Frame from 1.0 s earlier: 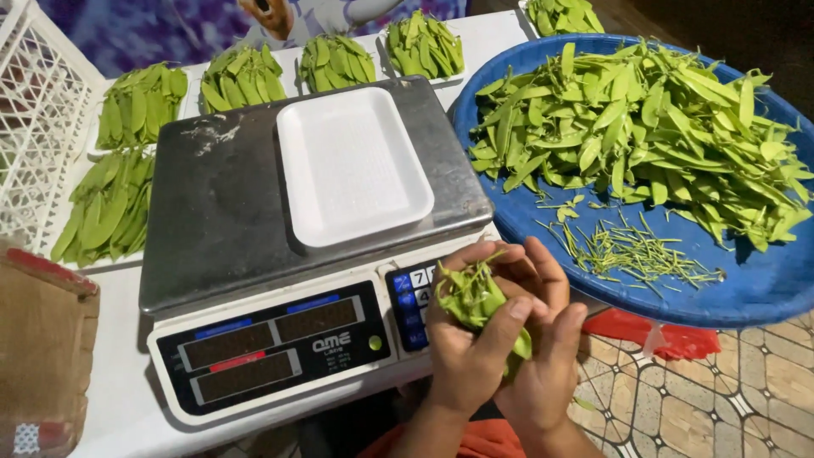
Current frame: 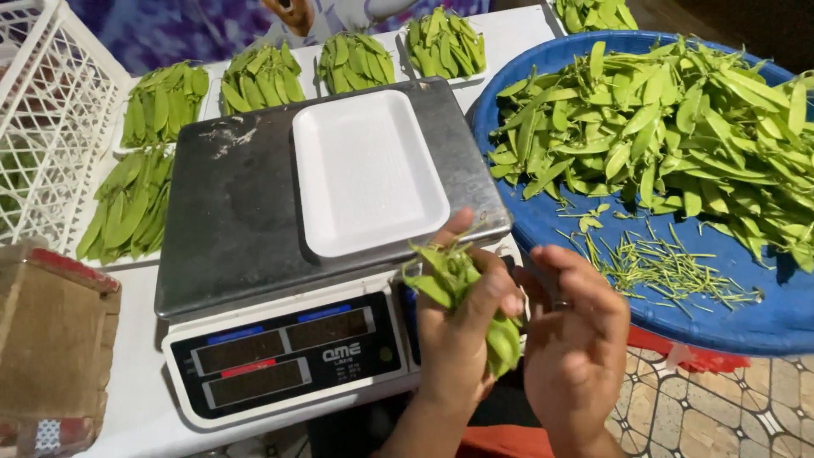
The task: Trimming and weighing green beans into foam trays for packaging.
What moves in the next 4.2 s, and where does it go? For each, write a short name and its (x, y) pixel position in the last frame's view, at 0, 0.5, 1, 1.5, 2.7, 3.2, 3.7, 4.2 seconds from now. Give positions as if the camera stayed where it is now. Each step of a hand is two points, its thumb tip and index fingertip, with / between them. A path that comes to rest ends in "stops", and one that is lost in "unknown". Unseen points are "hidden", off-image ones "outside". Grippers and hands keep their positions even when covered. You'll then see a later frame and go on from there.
bunch of green bean pods: (468, 303) (475, 288) (540, 350) (576, 352) (365, 118) (371, 122) (369, 119) (366, 130)
left hand: (502, 277)/(468, 215) (521, 281)/(487, 222) (532, 393)/(560, 242) (549, 361)/(598, 313) (348, 105)/(341, 84) (356, 112)/(345, 99) (335, 104)/(337, 93) (337, 115)/(332, 117)
right hand: (568, 359)/(559, 292) (515, 350)/(515, 330) (591, 246)/(517, 258) (544, 281)/(480, 333) (367, 105)/(374, 103) (399, 105)/(397, 107) (403, 108)/(397, 106) (360, 108)/(379, 90)

